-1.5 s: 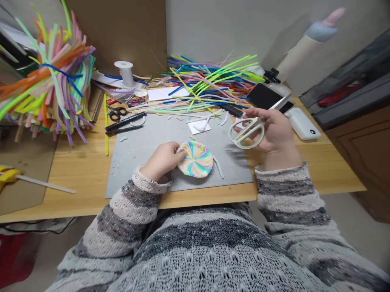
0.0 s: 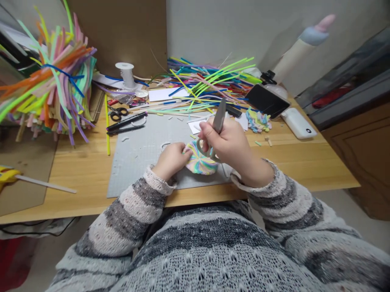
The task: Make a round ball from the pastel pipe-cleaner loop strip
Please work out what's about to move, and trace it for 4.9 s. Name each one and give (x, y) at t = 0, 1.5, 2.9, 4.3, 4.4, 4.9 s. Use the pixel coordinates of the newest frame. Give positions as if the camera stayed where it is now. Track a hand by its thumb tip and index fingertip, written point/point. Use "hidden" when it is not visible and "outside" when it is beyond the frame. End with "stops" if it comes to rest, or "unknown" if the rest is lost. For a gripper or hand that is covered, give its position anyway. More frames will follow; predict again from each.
pastel striped pipe-cleaner disc: (200, 160) (201, 164) (204, 162) (191, 148) (191, 145) (193, 142)
white-handled scissors: (213, 134) (206, 140) (240, 117) (231, 123) stops
left hand: (191, 151)/(186, 157) (188, 163)/(188, 155) (193, 155)/(188, 159) (186, 141)/(191, 137) (185, 137)/(181, 127) (181, 127)/(187, 132)
right hand: (194, 130)/(200, 144) (195, 133)/(201, 147) (223, 105)/(218, 122) (213, 131)/(197, 127) (206, 133)/(193, 133) (201, 135)/(192, 137)

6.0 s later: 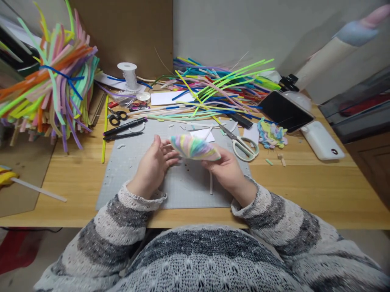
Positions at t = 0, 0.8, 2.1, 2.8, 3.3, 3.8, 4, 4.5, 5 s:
pastel striped pipe-cleaner disc: (194, 148) (186, 169) (192, 173) (193, 161) (193, 165) (192, 169) (193, 162) (191, 160) (178, 155)
left hand: (167, 134)/(182, 142) (178, 150)/(177, 140) (185, 145)/(180, 160) (195, 163)/(194, 149) (197, 166)/(197, 155) (193, 162)/(192, 148) (199, 169)/(194, 143) (191, 156)/(196, 141) (176, 140)/(191, 138)
right hand: (200, 162)/(197, 155) (200, 164)/(189, 150) (190, 174)/(184, 167) (197, 163)/(192, 152) (195, 166)/(193, 157) (201, 161)/(190, 156) (200, 158)/(191, 150) (212, 149)/(188, 157) (211, 149)/(209, 140)

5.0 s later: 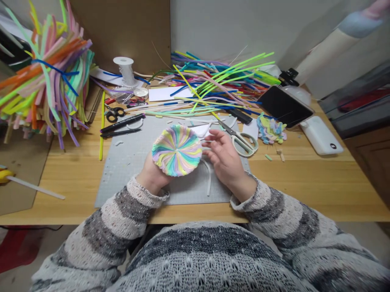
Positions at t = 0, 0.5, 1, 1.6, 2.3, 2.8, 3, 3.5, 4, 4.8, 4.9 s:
pastel striped pipe-cleaner disc: (177, 151) (191, 165) (184, 161) (188, 167) (188, 172) (188, 172) (188, 175) (188, 174) (191, 168) (190, 174) (190, 168)
left hand: (175, 136)/(189, 134) (185, 150)/(187, 150) (181, 148)/(179, 138) (183, 141)/(180, 156) (181, 144)/(178, 161) (179, 143)/(174, 160) (181, 143)/(179, 160) (178, 139)/(179, 154) (186, 143)/(179, 160) (184, 143)/(182, 156) (180, 139)/(184, 152)
right hand: (209, 144)/(207, 136) (194, 156)/(192, 150) (198, 153)/(189, 148) (189, 173)/(181, 164) (188, 179)/(178, 167) (188, 178)/(178, 165) (188, 179)/(178, 166) (189, 173)/(180, 160) (188, 173)/(181, 165) (187, 177)/(179, 165) (189, 168)/(182, 158)

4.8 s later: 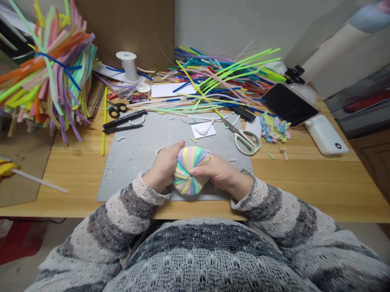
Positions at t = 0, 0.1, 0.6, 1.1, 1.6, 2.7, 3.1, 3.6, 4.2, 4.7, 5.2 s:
pastel striped pipe-cleaner disc: (191, 170) (191, 164) (191, 179) (192, 155) (194, 153) (195, 149) (195, 150) (196, 143) (188, 144) (191, 155) (197, 162)
left hand: (186, 140)/(184, 153) (182, 135)/(186, 148) (200, 156)/(187, 166) (194, 148)/(187, 142) (198, 154)/(188, 143) (197, 155)/(187, 136) (197, 155)/(188, 136) (195, 148)/(180, 129) (188, 143)/(190, 128) (189, 148)/(198, 140) (193, 154)/(205, 148)
right hand: (188, 173)/(181, 161) (191, 164)/(184, 155) (192, 179)/(186, 173) (194, 158)/(186, 151) (194, 156)/(189, 150) (195, 153)/(190, 149) (194, 155)/(190, 149) (198, 149)/(193, 144) (203, 146)/(194, 145) (199, 177)/(194, 171) (197, 183)/(194, 171)

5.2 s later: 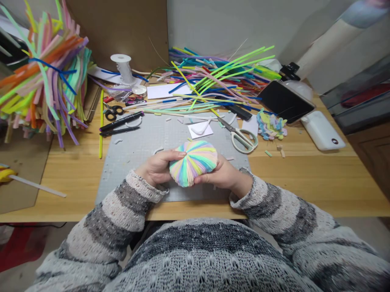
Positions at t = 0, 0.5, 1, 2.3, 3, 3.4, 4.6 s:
pastel striped pipe-cleaner disc: (193, 163) (189, 146) (186, 154) (194, 157) (193, 156) stops
left hand: (189, 155)/(202, 148) (180, 140)/(190, 137) (185, 146)/(180, 134) (190, 157)/(195, 150) (191, 157)/(193, 148) (186, 154)/(193, 146) (188, 153)/(192, 144)
right hand: (193, 184)/(191, 171) (191, 162)/(186, 165) (184, 177)/(184, 173) (194, 161)/(192, 164) (196, 158)/(189, 163) (208, 147)/(190, 161) (199, 151)/(185, 163)

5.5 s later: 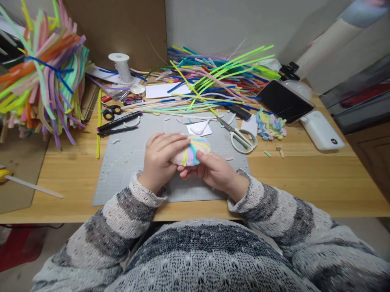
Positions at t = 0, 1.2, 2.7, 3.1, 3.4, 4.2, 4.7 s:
pastel striped pipe-cleaner disc: (191, 152) (190, 154) (190, 156) (187, 154) (190, 154) (191, 153) (182, 143)
left hand: (191, 157)/(191, 143) (187, 154)/(192, 146) (185, 152)/(189, 146) (185, 153)/(190, 146) (188, 154)/(189, 147) (191, 158)/(190, 144) (182, 143)/(179, 138)
right hand: (196, 151)/(183, 161) (192, 160)/(185, 165) (203, 150)/(186, 159) (200, 149)/(184, 163) (197, 158)/(185, 163) (193, 161)/(184, 162) (219, 141)/(211, 140)

